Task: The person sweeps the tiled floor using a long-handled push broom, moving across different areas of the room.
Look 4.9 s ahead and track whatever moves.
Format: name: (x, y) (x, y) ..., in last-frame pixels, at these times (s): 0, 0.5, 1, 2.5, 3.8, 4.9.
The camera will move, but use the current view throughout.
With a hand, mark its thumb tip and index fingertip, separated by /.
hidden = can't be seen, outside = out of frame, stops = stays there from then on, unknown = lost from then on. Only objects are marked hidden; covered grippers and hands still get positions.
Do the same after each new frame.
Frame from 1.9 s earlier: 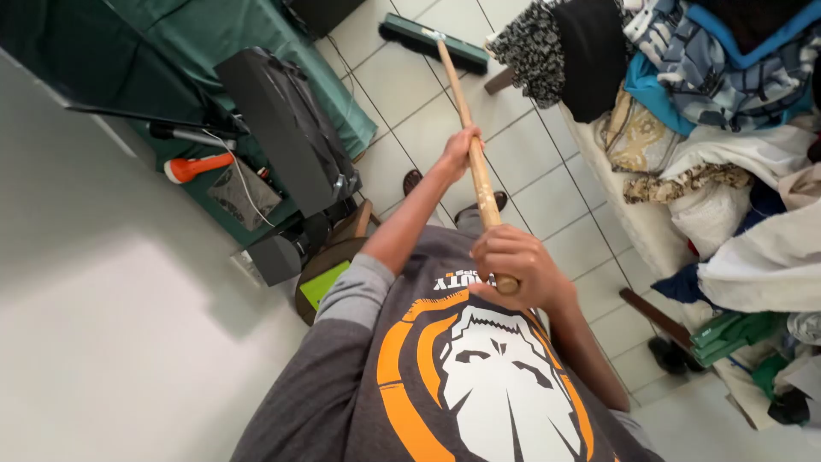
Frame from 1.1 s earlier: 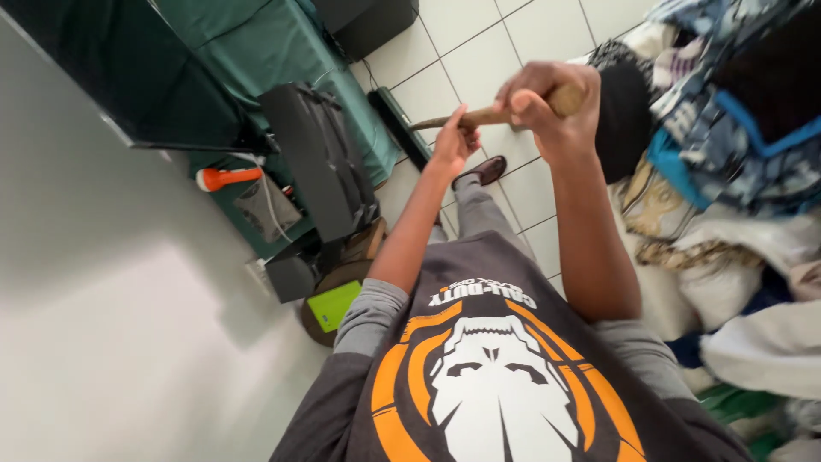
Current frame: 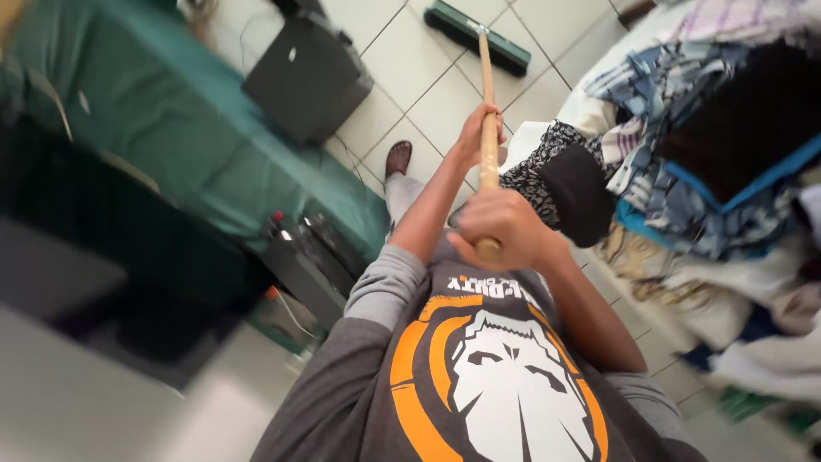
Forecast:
green push broom with wooden handle: (489, 96) (475, 131) (460, 128) (499, 116) outside (583, 33)
left hand: (494, 105)/(499, 112) (492, 164)/(490, 174) (470, 164)/(468, 178) (486, 141)/(482, 154) outside outside
right hand: (453, 236)/(484, 243) (502, 254)/(525, 264) (461, 281)/(467, 302) (442, 238)/(451, 257) outside/(432, 7) (544, 37)/(539, 35)

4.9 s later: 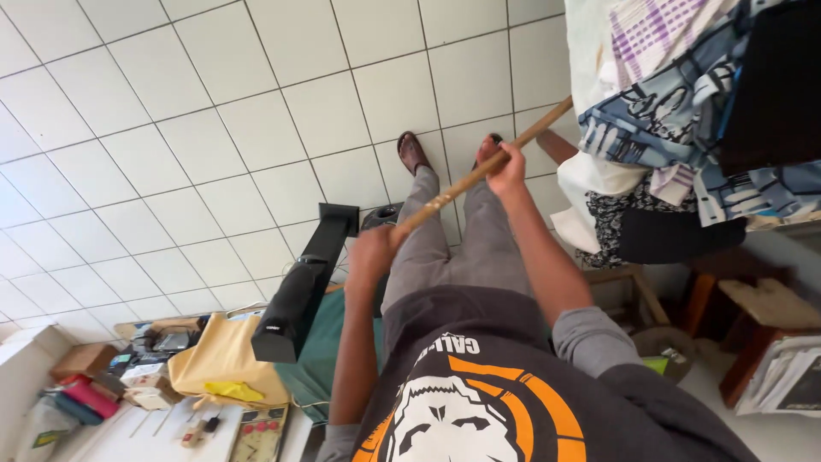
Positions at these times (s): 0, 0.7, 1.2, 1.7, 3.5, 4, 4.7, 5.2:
green push broom with wooden handle: (532, 131) (544, 117) (575, 105) (564, 116) (473, 107) (481, 95) (333, 126) (441, 232)
left hand: (406, 230)/(396, 237) (453, 188)/(448, 183) (532, 120)/(533, 116) (544, 124)/(526, 125) (318, 190)/(306, 200) (323, 142)/(353, 161) (95, 376)/(183, 345) (453, 440)/(426, 408)
right hand: (501, 140)/(496, 141) (532, 112)/(529, 119) (630, 77)/(615, 76) (617, 97)/(606, 94) (424, 122)/(425, 126) (503, 67)/(497, 83) (340, 115)/(347, 125) (457, 169)/(461, 177)

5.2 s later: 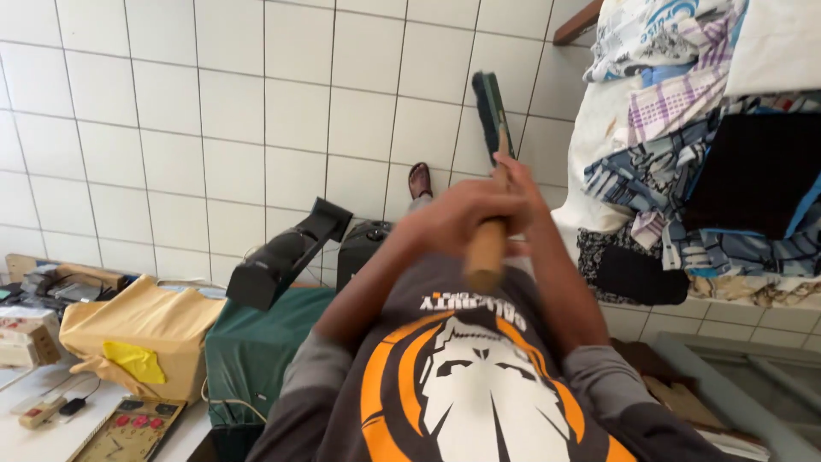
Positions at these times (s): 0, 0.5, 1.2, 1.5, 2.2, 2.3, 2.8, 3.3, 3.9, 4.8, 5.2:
green push broom with wooden handle: (502, 167) (557, 257) (580, 289) (586, 279) (563, 214) (562, 198) (560, 218) (528, 191) (486, 115) (402, 186) (359, 147)
left hand: (521, 261)/(502, 238) (613, 321)/(620, 307) (587, 260)/(585, 264) (603, 256)/(606, 263) (576, 207)/(579, 215) (574, 199)/(578, 208) (578, 199)/(582, 203) (551, 185)/(556, 193) (512, 138)/(519, 146) (433, 166)/(437, 168) (397, 140)/(405, 141)
right hand: (499, 156)/(497, 166) (586, 252)/(563, 234) outside/(719, 431) (744, 444)/(736, 436) (662, 345)/(648, 346) (631, 303)/(624, 305) (737, 419)/(716, 402) (660, 348)/(649, 340) (521, 215)/(527, 223) (509, 278)/(527, 276) (434, 185)/(440, 189)

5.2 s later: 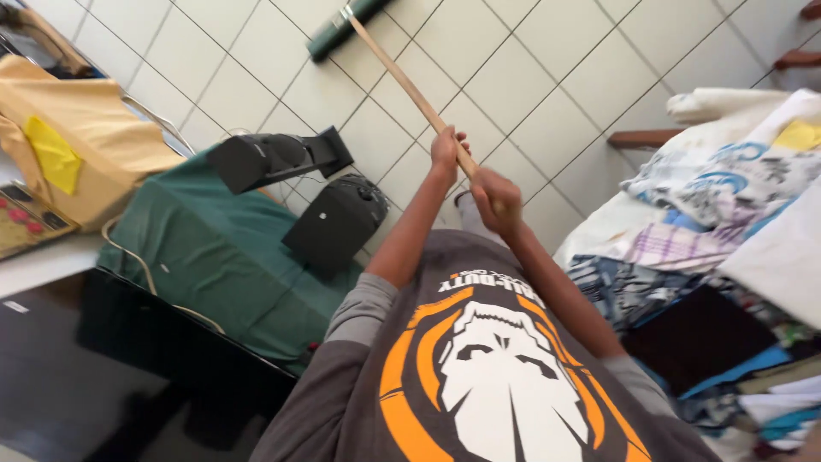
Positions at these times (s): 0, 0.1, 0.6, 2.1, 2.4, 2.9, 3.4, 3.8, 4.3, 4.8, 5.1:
green push broom with wooden handle: (423, 108) (430, 88) (572, 127) outside outside outside outside outside outside outside outside
left hand: (450, 125)/(455, 131) (457, 111)/(464, 120) (564, 129)/(568, 139) (661, 20)/(648, 32) outside/(655, 9) outside outside outside outside outside outside
right hand: (475, 184)/(476, 191) (478, 165)/(480, 173) (791, 295)/(724, 283) outside outside outside outside outside outside outside outside

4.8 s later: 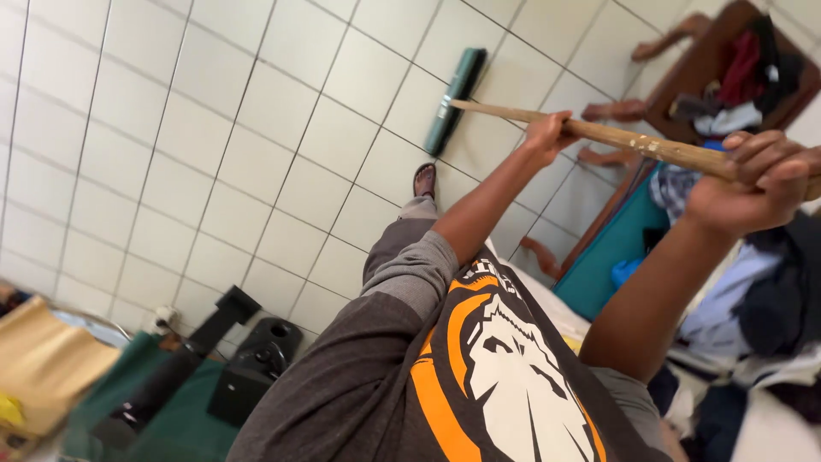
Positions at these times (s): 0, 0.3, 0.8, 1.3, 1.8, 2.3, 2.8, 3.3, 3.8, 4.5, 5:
green push broom with wooden handle: (529, 117) (436, 88) (431, 124) (443, 208) (394, 209) (326, 288) (346, 346) (392, 374) (370, 347) (268, 307) (213, 373)
left hand: (568, 108)/(570, 117) (470, 76)/(473, 87) (453, 98)/(459, 102) (459, 156)/(467, 158) (414, 162)/(426, 164) (334, 223)/(348, 214) (345, 260)/(352, 254) (382, 307)/(388, 301) (364, 279)/(368, 276) (279, 276)/(273, 260) (258, 372)/(218, 348)
right hand: (779, 167)/(774, 177) (593, 147)/(597, 153) (600, 200)/(612, 213) (554, 287)/(574, 266) (499, 255)/(514, 249) (423, 384)/(432, 351) outside/(343, 431) (312, 446)/(329, 407) (290, 402)/(306, 381) (324, 366)/(323, 352) (273, 415)/(271, 401)

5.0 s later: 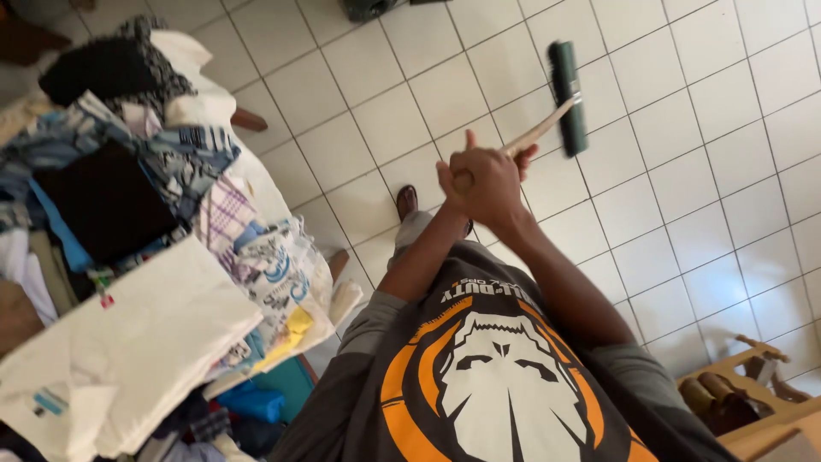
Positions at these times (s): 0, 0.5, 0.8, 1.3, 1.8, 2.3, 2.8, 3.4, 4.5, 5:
green push broom with wooden handle: (523, 141) (422, 128) (368, 124) (414, 69) outside outside outside outside outside outside
tall black tower speaker: outside outside outside outside outside outside outside outside (436, 17) (386, 64)
left hand: (461, 130)/(529, 147) (434, 126)/(445, 134) (379, 129)/(385, 133) (428, 89)/(428, 98) (536, 14)/(544, 29) outside outside outside outside outside
right hand: (444, 167)/(460, 179) (523, 119)/(517, 159) (446, 104)/(442, 125) (496, 16)/(498, 42) outside outside outside outside outside outside

